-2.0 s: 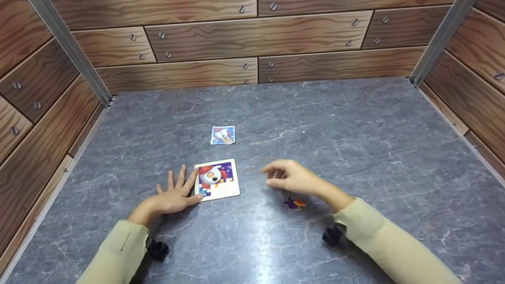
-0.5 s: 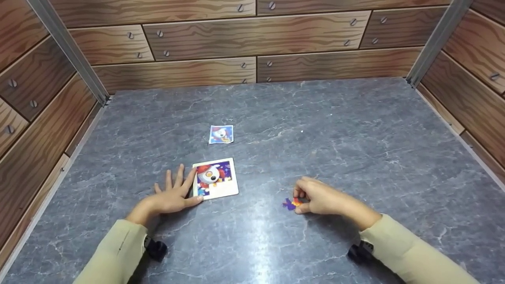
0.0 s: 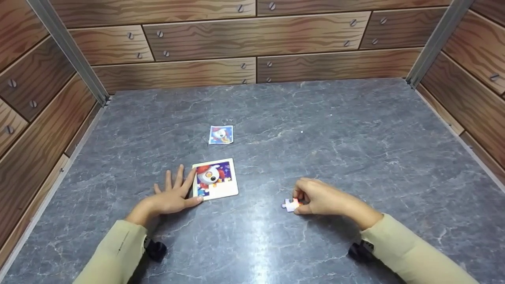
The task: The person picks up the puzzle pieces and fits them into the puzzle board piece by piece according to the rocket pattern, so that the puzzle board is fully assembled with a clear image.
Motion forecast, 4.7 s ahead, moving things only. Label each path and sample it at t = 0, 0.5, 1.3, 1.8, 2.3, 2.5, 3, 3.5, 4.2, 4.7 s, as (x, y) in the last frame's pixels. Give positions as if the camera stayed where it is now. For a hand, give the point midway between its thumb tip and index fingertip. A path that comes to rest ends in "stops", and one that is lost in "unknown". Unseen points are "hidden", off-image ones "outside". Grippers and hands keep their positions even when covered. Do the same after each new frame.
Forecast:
purple and red-orange puzzle piece: (293, 205) (283, 197) (258, 187) (242, 182) (225, 184) (218, 186) (214, 188) stops
right hand: (301, 207) (292, 201) (268, 192) (253, 187) (235, 188) (230, 190) (228, 192) (227, 191) (226, 191) (229, 200)

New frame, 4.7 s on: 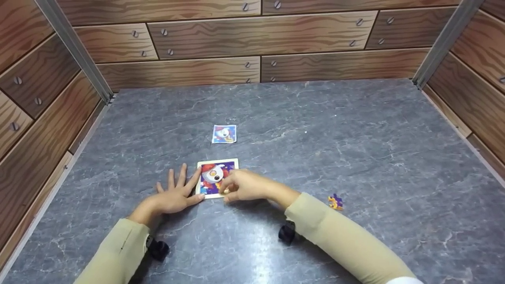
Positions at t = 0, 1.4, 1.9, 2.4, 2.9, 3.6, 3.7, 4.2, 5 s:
yellow and purple puzzle piece: (335, 202) (335, 202) (335, 202) (335, 202) (336, 202) (335, 204) (336, 204) (328, 193) (297, 186)
right hand: (232, 200) (288, 190) (315, 187) (340, 198) (341, 204) (343, 209) (343, 208) (336, 199) (307, 192)

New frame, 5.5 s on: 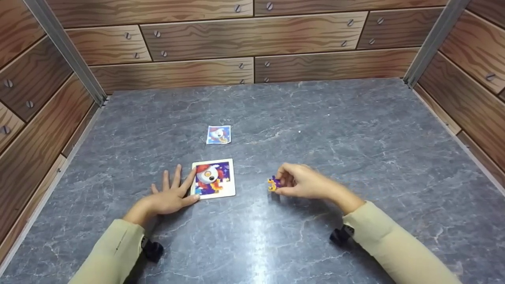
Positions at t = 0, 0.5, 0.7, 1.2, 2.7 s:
yellow and purple puzzle piece: (274, 184) (255, 181) (247, 181) (232, 184) (224, 186)
right hand: (284, 190) (266, 186) (258, 187) (245, 188) (232, 190)

